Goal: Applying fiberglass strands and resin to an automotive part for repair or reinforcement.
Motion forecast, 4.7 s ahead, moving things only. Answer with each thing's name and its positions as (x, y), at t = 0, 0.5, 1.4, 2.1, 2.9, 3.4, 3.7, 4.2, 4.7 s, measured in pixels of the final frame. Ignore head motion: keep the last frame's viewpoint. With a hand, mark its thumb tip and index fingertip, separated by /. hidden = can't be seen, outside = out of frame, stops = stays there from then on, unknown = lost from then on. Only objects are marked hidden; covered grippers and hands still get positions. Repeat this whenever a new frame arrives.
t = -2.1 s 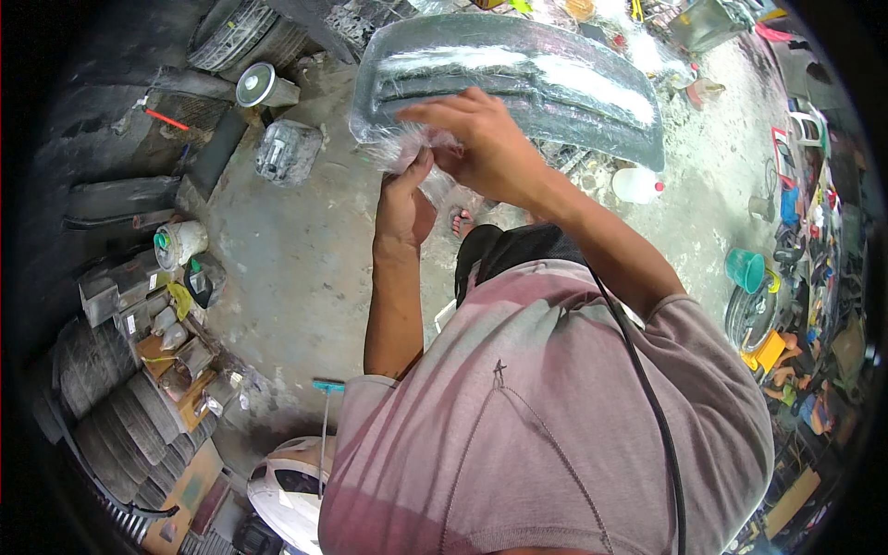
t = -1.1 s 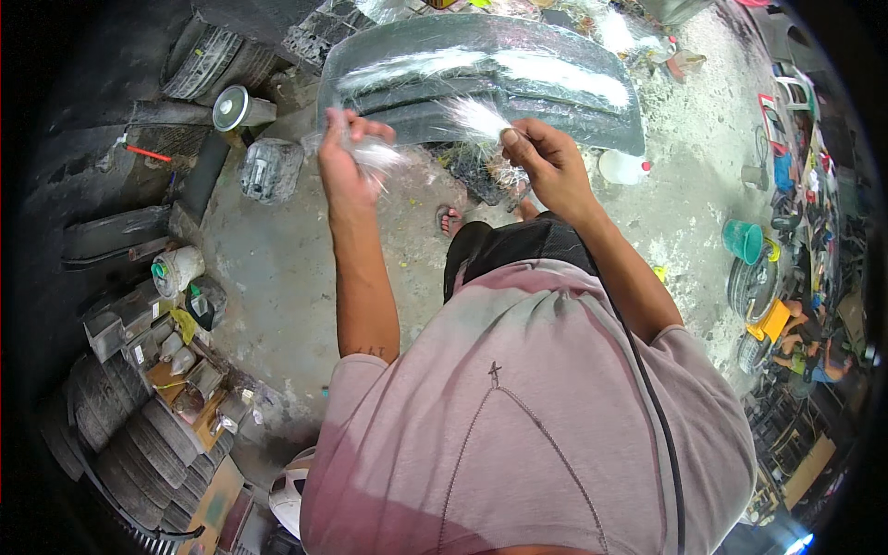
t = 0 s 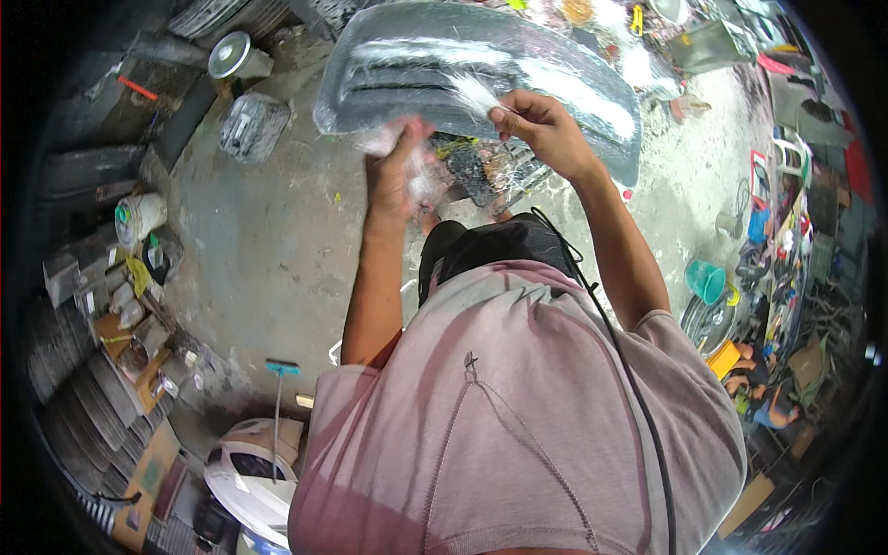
bundle of white fiberglass strands: (407, 155) (377, 126) (355, 168) (363, 214) (438, 143) (378, 172) (363, 269) (384, 286) (469, 160)
left hand: (407, 123)/(414, 120) (359, 90)/(371, 90) (335, 128)/(343, 123) (343, 182)/(351, 180) (420, 108)/(438, 104) (355, 139)/(360, 131) (335, 242)/(335, 234) (358, 261)/(356, 254) (413, 120)/(445, 133)
right hand: (495, 113)/(498, 126) (518, 137)/(522, 151) (523, 102)/(525, 111) (508, 77)/(499, 58) (469, 120)/(464, 116) (527, 86)/(523, 80) (494, 57)/(493, 53) (490, 57)/(487, 46) (491, 140)/(474, 130)

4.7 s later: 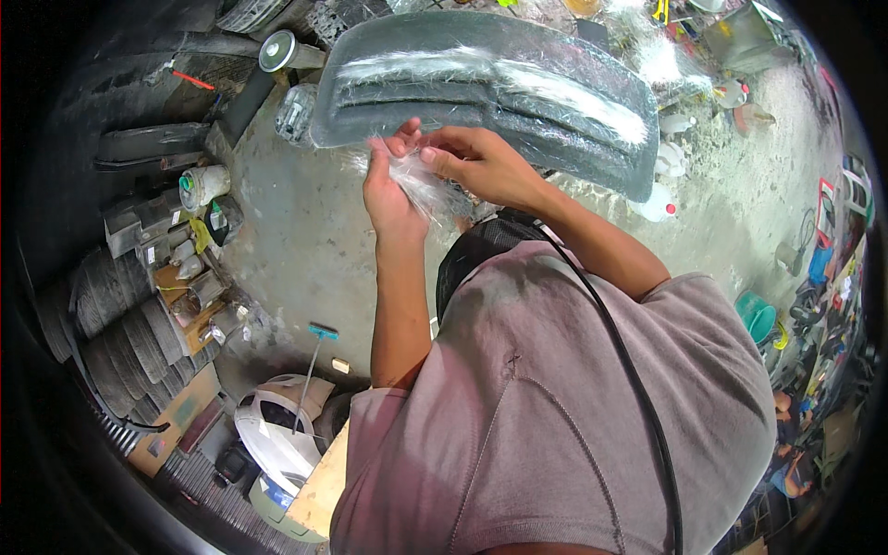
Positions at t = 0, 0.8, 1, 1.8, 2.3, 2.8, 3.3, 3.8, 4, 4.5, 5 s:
bundle of white fiberglass strands: (416, 178) (414, 145) (429, 140) (409, 128) (362, 132) (428, 124) (414, 145) (414, 134) (424, 129) (417, 134) (409, 137)
left hand: (366, 143)/(395, 153) (372, 117)/(404, 113) (380, 116)/(383, 112) (365, 104)/(392, 97) (335, 117)/(342, 118) (390, 128)/(436, 99) (375, 116)/(401, 118) (373, 125)/(413, 104) (392, 109)/(437, 101) (381, 110)/(407, 103) (375, 119)/(408, 112)
right hand: (428, 160)/(426, 148) (453, 169)/(447, 147) (469, 157)/(463, 147) (476, 116)/(475, 127) (498, 122)/(493, 139) (458, 134)/(459, 146) (447, 143)/(443, 160) (480, 127)/(474, 148) (446, 144)/(459, 147) (449, 128)/(450, 125) (437, 131)/(444, 139)

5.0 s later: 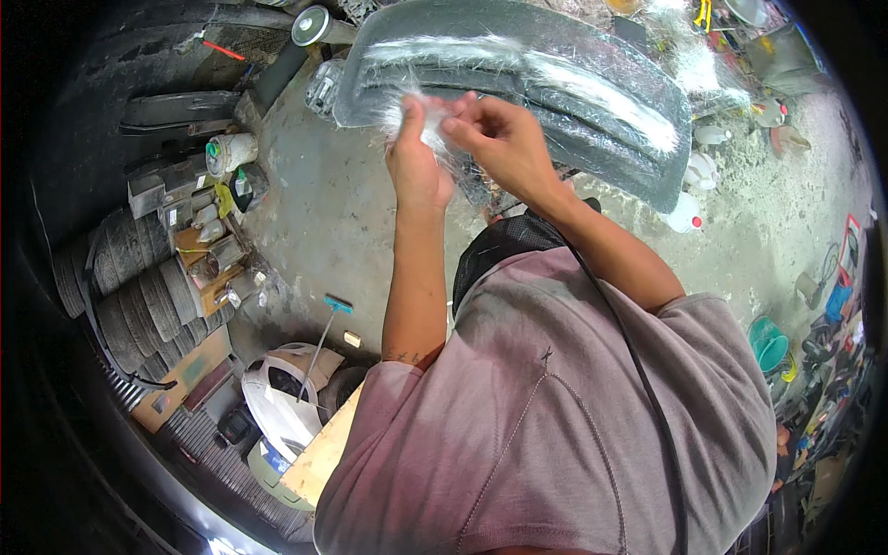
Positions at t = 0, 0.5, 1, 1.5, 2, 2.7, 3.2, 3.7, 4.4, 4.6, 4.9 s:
bundle of white fiberglass strands: (429, 125) (386, 147) (378, 220) (380, 233) (389, 220) (423, 177) (400, 147) (383, 236) (387, 219) (392, 183) (389, 151)
left hand: (395, 104)/(430, 99) (349, 134)/(356, 137) (353, 205)/(364, 204) (354, 217)/(365, 221) (368, 200)/(378, 206) (380, 155)/(410, 152) (371, 134)/(372, 134) (358, 224)/(365, 223) (362, 203)/(373, 201) (361, 164)/(374, 160) (356, 128)/(371, 125)
right hand: (456, 121)/(464, 130) (468, 147)/(472, 153) (530, 110)/(535, 111) (526, 52)/(544, 49) (529, 82)/(512, 64) (446, 151)/(440, 140) (471, 139)/(476, 146) (505, 53)/(516, 55) (500, 78)/(488, 65) (468, 80)/(462, 62) (403, 156)/(414, 155)

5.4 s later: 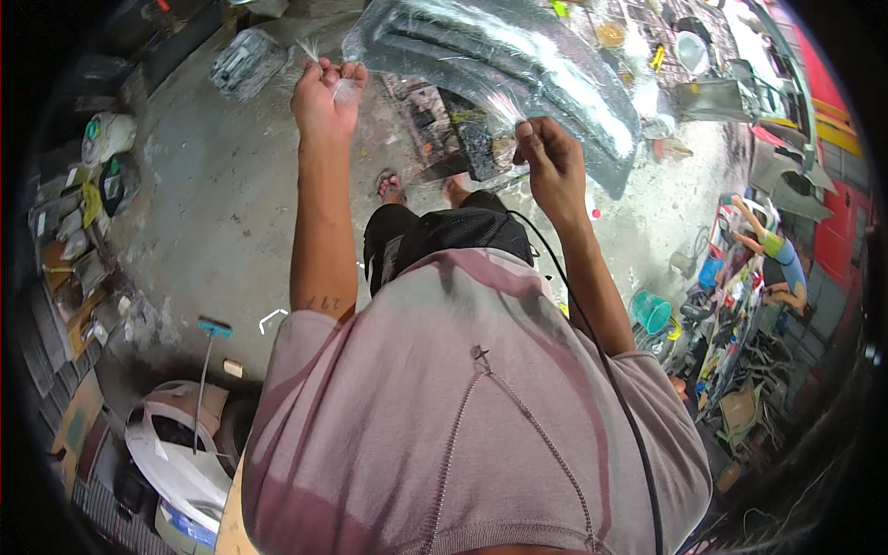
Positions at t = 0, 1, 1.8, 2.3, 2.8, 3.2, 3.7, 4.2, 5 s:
bundle of white fiberglass strands: (340, 89) (314, 163) (357, 144) (418, 108) (410, 81) (462, 97) (320, 115) (273, 112) (307, 85)
left hand: (331, 56)/(339, 60) (286, 139)/(292, 150) (319, 115)/(344, 122) (388, 65)/(411, 74) (361, 49)/(401, 53) (408, 62)/(413, 68) (291, 96)/(292, 105) (252, 72)/(255, 86) (300, 37)/(301, 54)
right hand: (523, 124)/(517, 137) (491, 24)/(492, 34) (457, 60)/(457, 42) (435, 117)/(434, 130) (537, 107)/(525, 113) (490, 120)/(491, 111) (485, 75)/(485, 73) (442, 39)/(454, 38) (429, 44)/(421, 24)

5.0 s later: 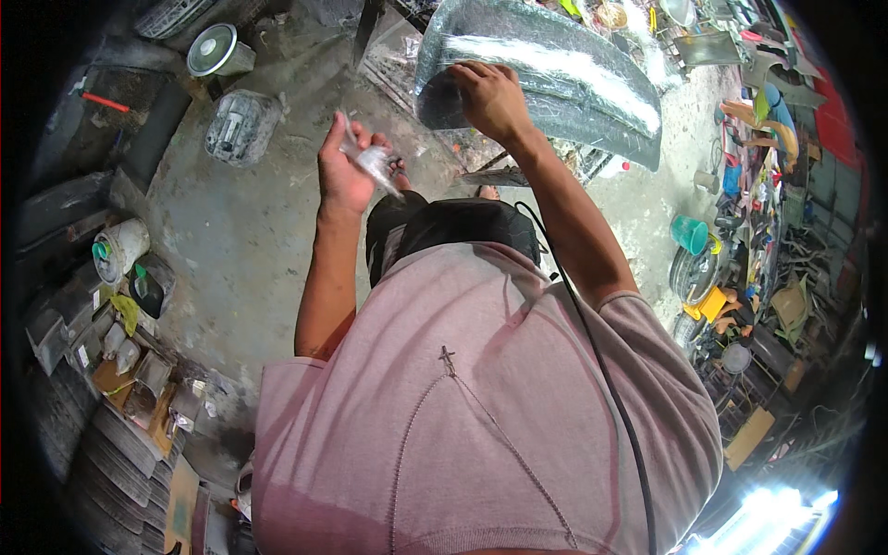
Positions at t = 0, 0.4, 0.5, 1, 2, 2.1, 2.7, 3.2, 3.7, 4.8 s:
bundle of white fiberglass strands: (373, 162) (419, 95) (429, 97) (452, 92) (400, 120) (375, 124) (463, 112) (321, 139) (349, 180) (339, 110)
left hand: (339, 115)/(352, 134) (377, 60)/(401, 73) (386, 57)/(415, 68) (401, 56)/(428, 64) (376, 94)/(396, 95) (349, 97)/(369, 97) (437, 80)/(445, 87) (279, 123)/(295, 132) (305, 158)/(324, 166) (314, 101)/(313, 104)
right hand: (469, 85)/(453, 65) (440, 109)/(445, 84) (446, 102)/(441, 101) (522, 125)/(517, 129) (532, 135)/(524, 134) (536, 133)/(528, 134) (479, 116)/(481, 114) (504, 70)/(508, 73) (489, 83)/(484, 68) (526, 112)/(520, 120)

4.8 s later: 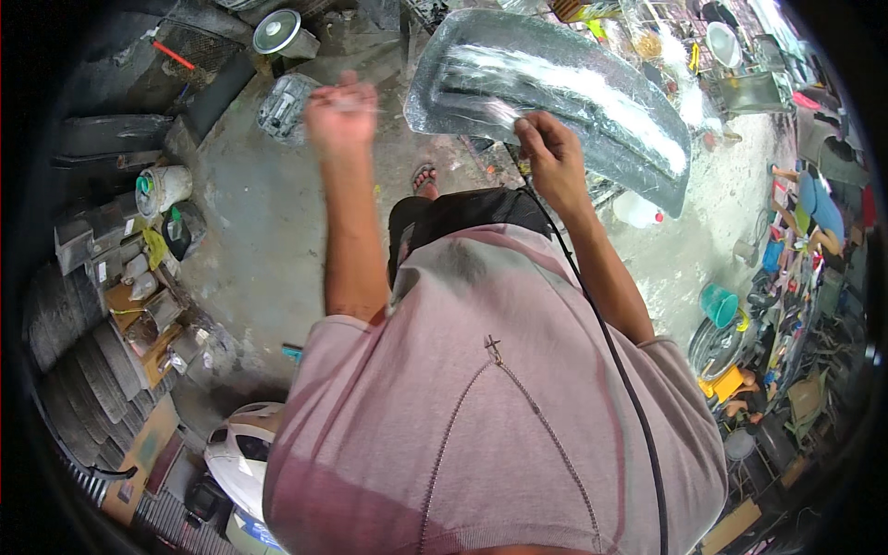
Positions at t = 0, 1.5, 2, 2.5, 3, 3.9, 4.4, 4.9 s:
bundle of white fiberglass strands: (348, 104) (399, 165) (436, 130) (461, 130) (324, 154) (375, 179) (389, 170) (464, 131)
left hand: (329, 94)/(325, 96) (377, 130)/(389, 141) (404, 95)/(428, 106) (436, 83)/(449, 96) (292, 125)/(305, 132) (347, 147)/(359, 156) (366, 138)/(379, 147) (429, 83)/(462, 111)
right hand: (515, 124)/(512, 133) (520, 80)/(516, 69) (476, 110)/(473, 100) (475, 129)/(475, 135) (565, 109)/(564, 108) (560, 106)/(556, 90) (543, 110)/(538, 92) (455, 138)/(461, 118)

